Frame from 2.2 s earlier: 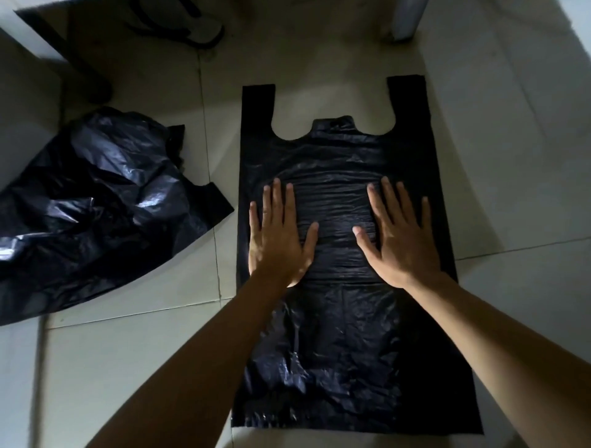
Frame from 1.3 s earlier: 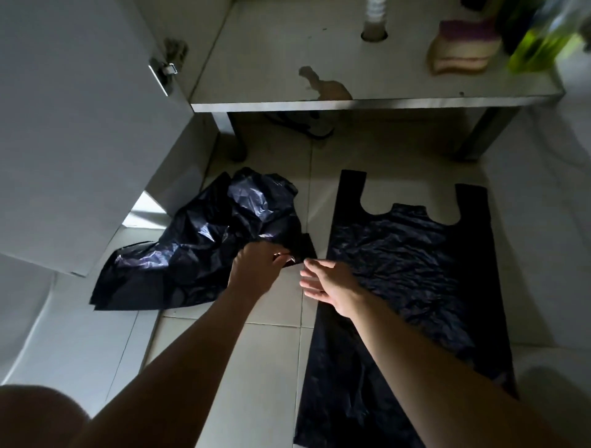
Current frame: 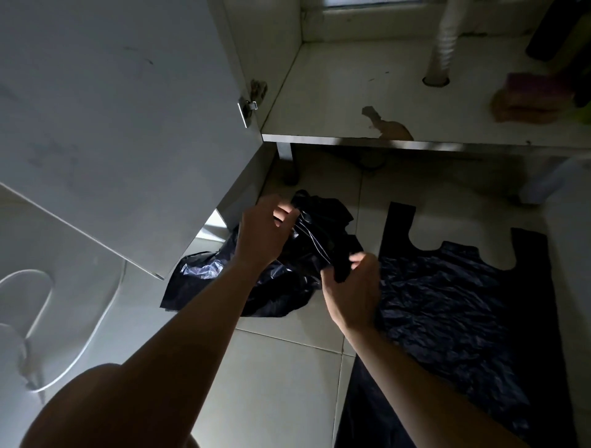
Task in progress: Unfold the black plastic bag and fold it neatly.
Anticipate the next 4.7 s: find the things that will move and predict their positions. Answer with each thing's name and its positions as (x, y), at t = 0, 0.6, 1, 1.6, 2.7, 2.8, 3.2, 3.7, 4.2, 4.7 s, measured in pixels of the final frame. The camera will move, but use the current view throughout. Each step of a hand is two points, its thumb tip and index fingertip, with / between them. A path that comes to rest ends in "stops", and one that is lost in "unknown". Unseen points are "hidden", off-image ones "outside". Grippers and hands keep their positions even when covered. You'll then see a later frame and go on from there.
black plastic bag: (277, 263) (274, 270) (283, 259) (265, 228) (318, 238) (329, 234) (383, 165) (418, 153) (433, 132) (456, 126)
left hand: (295, 210)/(291, 213) (291, 213)/(287, 215) (245, 251)/(240, 245) (233, 126)/(235, 131) (379, 73)/(381, 65) (385, 76)/(391, 68) (464, 28)/(441, 47) (444, 12)/(419, 11) outside outside
right hand: (327, 264)/(348, 259) (305, 246)/(319, 225) (321, 200)/(323, 206) (308, 218)/(328, 187) (371, 116)/(378, 111) (411, 113)/(404, 115) (508, 76)/(537, 28) outside outside outside

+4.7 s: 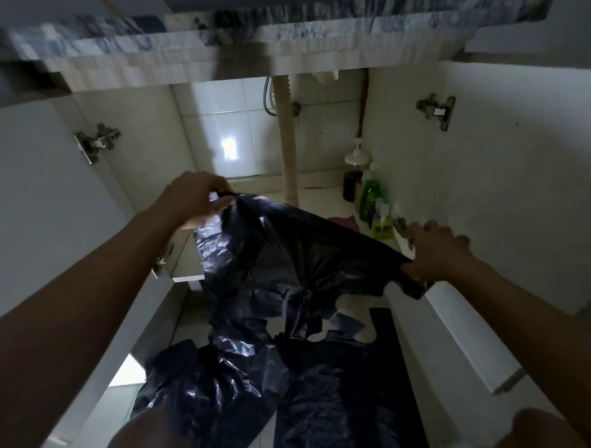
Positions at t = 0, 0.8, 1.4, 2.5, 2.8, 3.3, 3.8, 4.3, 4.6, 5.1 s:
black plastic bag: (291, 263) (322, 262) (332, 245) (318, 280) (308, 286) (307, 282) (320, 253) (348, 268) (351, 243) (356, 309)
black plastic bag: (212, 393) (212, 393) (212, 393) (205, 381) (190, 389) (167, 401) (217, 380) stops
left hand: (234, 199)/(231, 200) (316, 173)/(312, 171) (279, 177)/(271, 179) (275, 376)/(269, 356) (263, 393)/(256, 370) (255, 375)/(226, 349) (293, 198)/(282, 188) (285, 217)/(280, 211) (289, 174)/(286, 169) (284, 314)/(283, 315)
right hand: (398, 267)/(406, 233) (334, 216)/(342, 192) (386, 182)/(393, 185) (332, 241)/(343, 246) (317, 250)/(326, 246) (316, 248)/(321, 239) (368, 249)/(381, 237) (412, 219)/(427, 216) (430, 178)/(426, 180) (437, 327)/(438, 325)

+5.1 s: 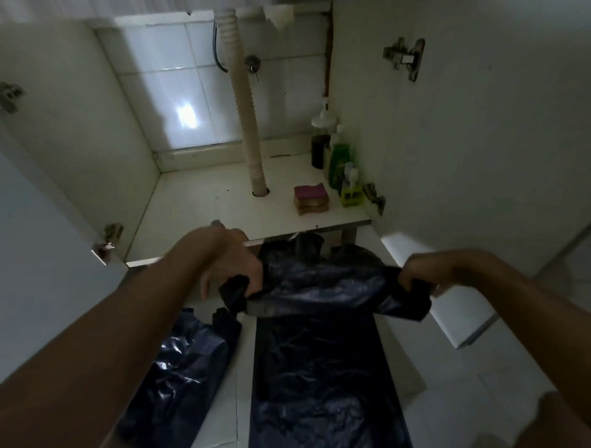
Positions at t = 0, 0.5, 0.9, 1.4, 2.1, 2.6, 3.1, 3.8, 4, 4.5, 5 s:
black plastic bag: (323, 282) (322, 364) (323, 391) (319, 407) (317, 394) (317, 389) (324, 396) (324, 396) (324, 396) (318, 398) (319, 397)
left hand: (244, 295)/(245, 295) (265, 428)/(261, 426) outside (278, 311)/(254, 319) (265, 309)/(265, 318) (271, 314)/(255, 303) (296, 334)/(285, 316) (294, 344)/(287, 320) (293, 343)/(285, 320) (301, 347)/(295, 324) (306, 348)/(297, 324)
right hand: (405, 293)/(406, 291) (408, 423)/(407, 413) outside (357, 312)/(374, 321) (365, 312)/(373, 326) (364, 316)/(373, 320) (370, 297)/(369, 307) (359, 286)/(362, 279) (359, 288)/(363, 279) (357, 313)/(367, 319) (352, 297)/(353, 288)

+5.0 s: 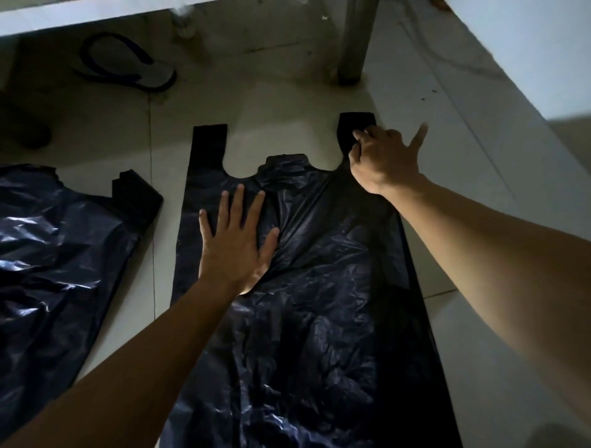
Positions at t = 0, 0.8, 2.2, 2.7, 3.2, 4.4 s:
black plastic bag: (295, 296) (293, 335) (292, 299) (299, 277) (311, 269) (279, 306)
left hand: (274, 229)/(258, 192) (258, 262)/(236, 221) (316, 139)/(302, 135) (341, 125)/(332, 123) (370, 108)/(368, 107) (249, 221)/(232, 189)
right hand: (356, 146)/(357, 133) (332, 266)/(345, 221) (334, 236)/(354, 198) (337, 236)/(357, 197) (337, 236)/(359, 191) (345, 230)/(363, 185)

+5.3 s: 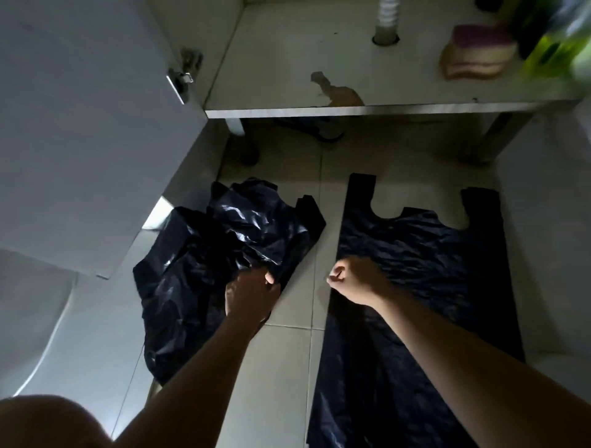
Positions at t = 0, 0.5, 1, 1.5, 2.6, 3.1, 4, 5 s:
black plastic bag: (222, 263) (218, 270) (225, 274) (226, 276) (185, 110) (397, 20) (483, 51) outside
left hand: (279, 284)/(270, 281) (269, 273)/(264, 276) (258, 259)/(251, 260) (246, 245)/(237, 251) (307, 43)/outside outside outside outside
right hand: (329, 279)/(336, 282) (274, 288)/(273, 287) (290, 258)/(299, 263) (269, 288)/(274, 293) (338, 155)/(362, 108) (545, 2)/outside outside unknown

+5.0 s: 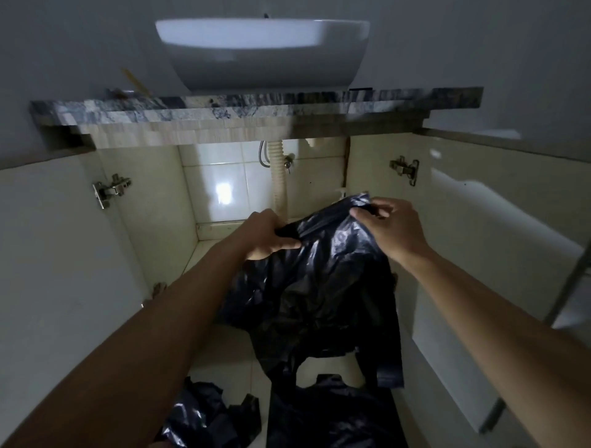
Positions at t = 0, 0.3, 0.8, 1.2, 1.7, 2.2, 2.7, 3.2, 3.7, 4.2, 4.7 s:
black plastic bag: (319, 291) (337, 304) (335, 302) (331, 258) (339, 307) (336, 395) outside outside outside stops
left hand: (299, 244)/(289, 245) (276, 241)/(270, 237) (279, 238)/(271, 230) (274, 185)/(265, 189) (272, 314)/(274, 313) (294, 436)/(291, 427) outside outside outside/(304, 447) outside/(294, 416) (313, 402)/(294, 381)
right hand: (352, 210)/(357, 215) (408, 233)/(412, 228) (410, 242)/(422, 234) (409, 188)/(410, 189) (424, 295)/(416, 303) outside outside outside outside outside (350, 438)/(358, 405)

